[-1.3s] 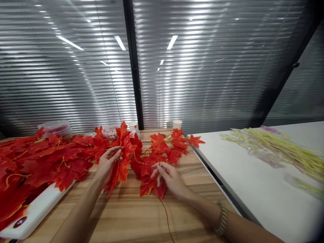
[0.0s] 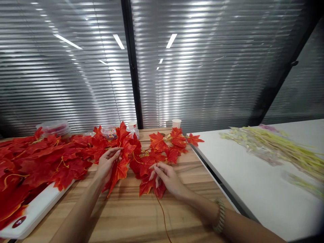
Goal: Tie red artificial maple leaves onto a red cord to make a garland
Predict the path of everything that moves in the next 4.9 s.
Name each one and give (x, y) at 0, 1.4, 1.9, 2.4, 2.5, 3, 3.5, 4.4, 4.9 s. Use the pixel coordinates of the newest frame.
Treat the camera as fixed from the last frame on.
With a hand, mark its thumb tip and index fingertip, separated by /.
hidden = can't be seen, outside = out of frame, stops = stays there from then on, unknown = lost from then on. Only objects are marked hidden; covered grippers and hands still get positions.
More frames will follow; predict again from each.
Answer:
red maple leaf sprig: (121, 157) (127, 160) (131, 164) (132, 166) (132, 166) (131, 164) (128, 162) stops
left hand: (122, 152)/(120, 149) (126, 155)/(126, 151) (132, 158)/(131, 155) (135, 161)/(134, 158) (135, 161)/(134, 159) (132, 158)/(132, 156) (128, 157)/(127, 154) stops
right hand: (154, 167)/(154, 173) (151, 173)/(149, 179) (148, 178)/(148, 185) (147, 180)/(148, 189) (148, 180)/(148, 189) (151, 172)/(150, 180) stops

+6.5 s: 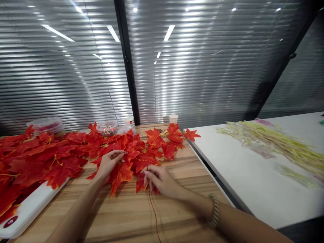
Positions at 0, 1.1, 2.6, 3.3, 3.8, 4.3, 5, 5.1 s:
red cord: (151, 200) (151, 201) (150, 203) (152, 201) (152, 201) (151, 202) (152, 208) (151, 207)
left hand: (126, 154)/(125, 152) (128, 155)/(127, 154) (131, 157)/(130, 156) (128, 156)/(127, 154) (128, 155)/(127, 154) (129, 156)/(128, 154) (131, 161)/(132, 162) (131, 159)/(131, 159)
right hand: (145, 172)/(147, 181) (145, 174)/(145, 183) (143, 178)/(142, 185) (147, 170)/(145, 179) (146, 171)/(145, 181) (145, 177)/(144, 186) (143, 187)/(144, 194) (143, 185)/(144, 192)

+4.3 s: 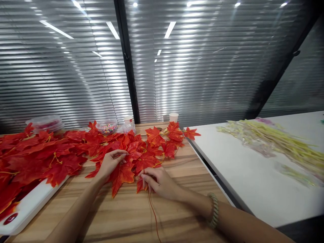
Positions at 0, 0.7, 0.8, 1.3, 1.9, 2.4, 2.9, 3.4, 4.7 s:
red cord: (150, 200) (151, 206) (150, 205) (154, 199) (153, 198) (156, 200) (152, 202) (153, 212) (154, 213)
red maple leaf sprig: (127, 163) (127, 165) (126, 164) (106, 157) (135, 181) (143, 181) (141, 176) stops
left hand: (129, 154)/(128, 153) (130, 159)/(132, 160) (130, 157)/(130, 158) (117, 150)/(114, 155) (137, 175)/(137, 171) (145, 171)/(142, 166) (146, 171)/(144, 163) stops
right hand: (144, 176)/(143, 185) (142, 185)/(143, 192) (143, 183)/(144, 191) (149, 166)/(145, 173) (152, 161)/(152, 163) (149, 161)/(150, 162) (149, 164)/(149, 162) (147, 168)/(148, 167) (148, 168)/(146, 170)

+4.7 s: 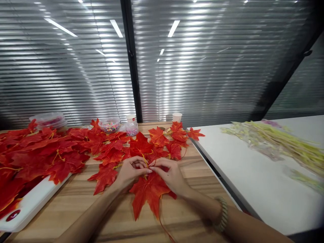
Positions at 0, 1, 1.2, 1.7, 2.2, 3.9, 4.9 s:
red cord: (159, 215) (160, 218) (160, 218) (160, 218) (159, 218) (168, 202) (155, 201)
red maple leaf sprig: (147, 177) (148, 178) (147, 179) (147, 180) (147, 178) (123, 160) (140, 165)
left hand: (152, 171)/(148, 165) (153, 171)/(148, 167) (153, 171)/(149, 167) (153, 173)/(149, 169) (151, 170)/(147, 163) (131, 151)/(130, 146) (103, 148)/(102, 146)
right hand: (152, 168)/(151, 170) (152, 167)/(151, 169) (152, 167)/(151, 170) (151, 168)/(151, 171) (151, 168)/(148, 168) (153, 171)/(154, 171) (154, 169)/(154, 163)

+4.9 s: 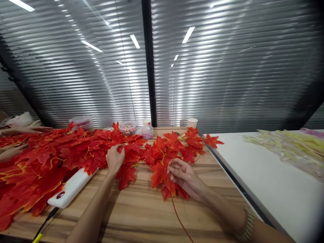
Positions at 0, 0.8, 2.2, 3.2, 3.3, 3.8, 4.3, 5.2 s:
red cord: (173, 201) (169, 203) (171, 204) (173, 209) stops
red maple leaf sprig: (129, 154) (132, 150) (162, 168) (166, 175) stops
left hand: (123, 148)/(123, 146) (131, 153)/(132, 146) (151, 158)/(151, 165) (166, 174)/(165, 166) (166, 174)/(165, 166) (166, 175)/(165, 167) (166, 173)/(166, 165) (168, 175)/(168, 166)
right hand: (172, 170)/(171, 165) (167, 175)/(168, 171) (173, 162)/(176, 164) (170, 166)/(173, 166) (170, 166)/(173, 166) (170, 167)/(173, 167) (169, 167)/(169, 169) (168, 168)/(169, 170)

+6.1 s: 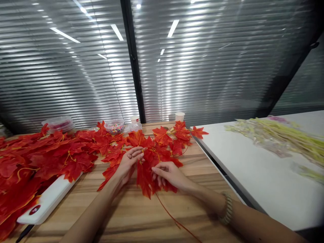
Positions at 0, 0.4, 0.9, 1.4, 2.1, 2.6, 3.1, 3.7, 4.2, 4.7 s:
red cord: (160, 200) (163, 205) (161, 202) (172, 197) (164, 197) (162, 197) (155, 198) (155, 198) (169, 216) hidden
red maple leaf sprig: (143, 164) (131, 156) (134, 160) (140, 153) (140, 153) (140, 153) (140, 153) (140, 153) hidden hidden
red maple leaf sprig: hidden hidden hidden (81, 158) (85, 160) (101, 156) (97, 147) (114, 161) (158, 175) (155, 172)
left hand: (144, 155)/(142, 149) (132, 147)/(129, 142) (129, 145)/(130, 142) (96, 144)/(99, 145) (86, 155)/(80, 157) (103, 155)/(102, 155) (95, 145)/(93, 144) (111, 141)/(111, 145) (154, 171)/(154, 171) (153, 166)/(152, 166)
right hand: (153, 169)/(153, 178) (151, 201)/(150, 208) (153, 194)/(148, 191) (158, 169)/(156, 164) (156, 173)/(152, 166) (157, 171)/(154, 164) (159, 163)/(159, 160) (159, 162)/(159, 161) (158, 164)/(159, 161) (156, 167)/(157, 166)

